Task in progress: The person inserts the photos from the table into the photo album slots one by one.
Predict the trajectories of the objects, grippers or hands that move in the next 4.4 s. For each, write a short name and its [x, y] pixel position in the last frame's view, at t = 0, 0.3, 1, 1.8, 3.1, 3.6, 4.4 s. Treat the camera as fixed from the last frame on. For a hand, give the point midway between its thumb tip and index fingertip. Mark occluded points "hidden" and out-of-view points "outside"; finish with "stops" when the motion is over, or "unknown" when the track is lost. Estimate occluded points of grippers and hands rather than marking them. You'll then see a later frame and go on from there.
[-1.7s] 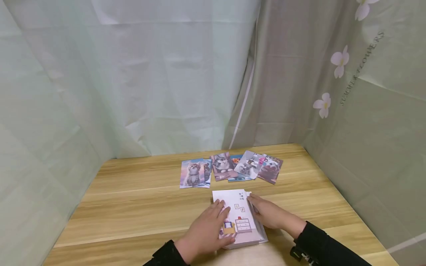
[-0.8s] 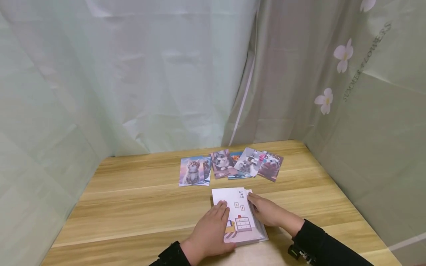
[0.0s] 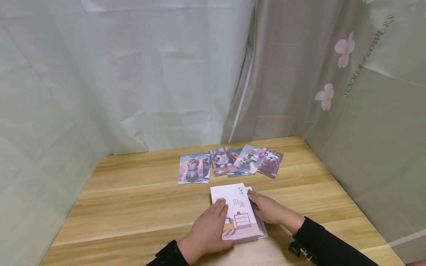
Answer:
white photo album: [238, 214] [237, 213] [237, 211] [237, 211] [236, 215] [231, 214] [222, 215]
left hand: [225, 224] [225, 224] [225, 223] [228, 222] [213, 214] [196, 215] [176, 224]

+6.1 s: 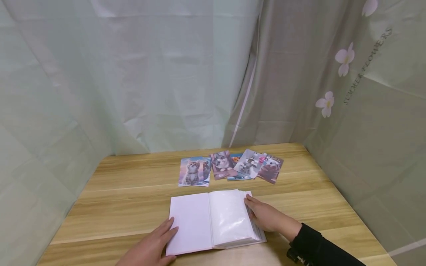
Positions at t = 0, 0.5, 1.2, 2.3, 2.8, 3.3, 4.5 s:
left hand: [170, 245] [170, 247] [171, 247] [193, 236] [209, 234] [215, 234] [215, 235]

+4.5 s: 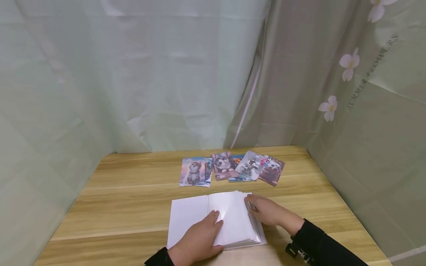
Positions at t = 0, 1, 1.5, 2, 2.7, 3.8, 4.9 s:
mauve photo of a fluffy white animal: [272, 171] [272, 171] [272, 171] [270, 171] [270, 171] [270, 170] [281, 162]
right hand: [240, 205] [259, 173] [264, 164] [267, 161] [269, 166] [271, 164] [284, 149]

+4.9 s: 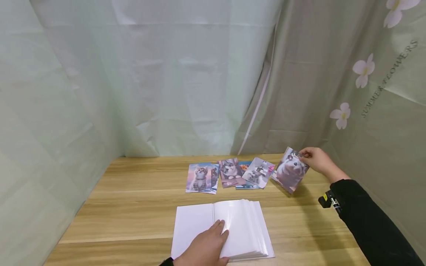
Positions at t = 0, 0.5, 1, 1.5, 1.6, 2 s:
mauve photo of a fluffy white animal: [290, 171] [274, 167] [259, 169] [242, 171] [239, 170] [233, 169]
left hand: [221, 248] [221, 247] [223, 242] stops
right hand: [293, 157] [275, 154] [261, 155] [245, 157] [242, 157] [238, 158]

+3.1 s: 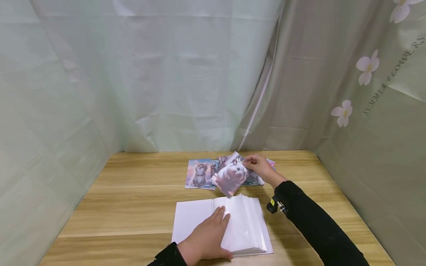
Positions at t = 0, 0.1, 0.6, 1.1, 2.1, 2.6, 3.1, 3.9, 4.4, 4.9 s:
mauve photo of a fluffy white animal: [231, 175] [231, 177] [233, 181] [232, 182] [231, 183] [230, 187] [229, 192] [230, 203] [231, 207] [232, 211]
right hand: [237, 163] [236, 163] [234, 164] [231, 164] [226, 165] [225, 169] [223, 174] [220, 184] [220, 187] [220, 190]

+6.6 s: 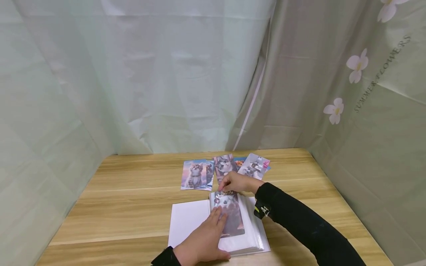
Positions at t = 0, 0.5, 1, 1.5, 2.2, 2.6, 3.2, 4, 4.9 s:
right hand: [214, 191] [214, 195] [215, 196] [215, 197] [215, 198] [215, 199] [215, 199] [220, 189] [233, 186]

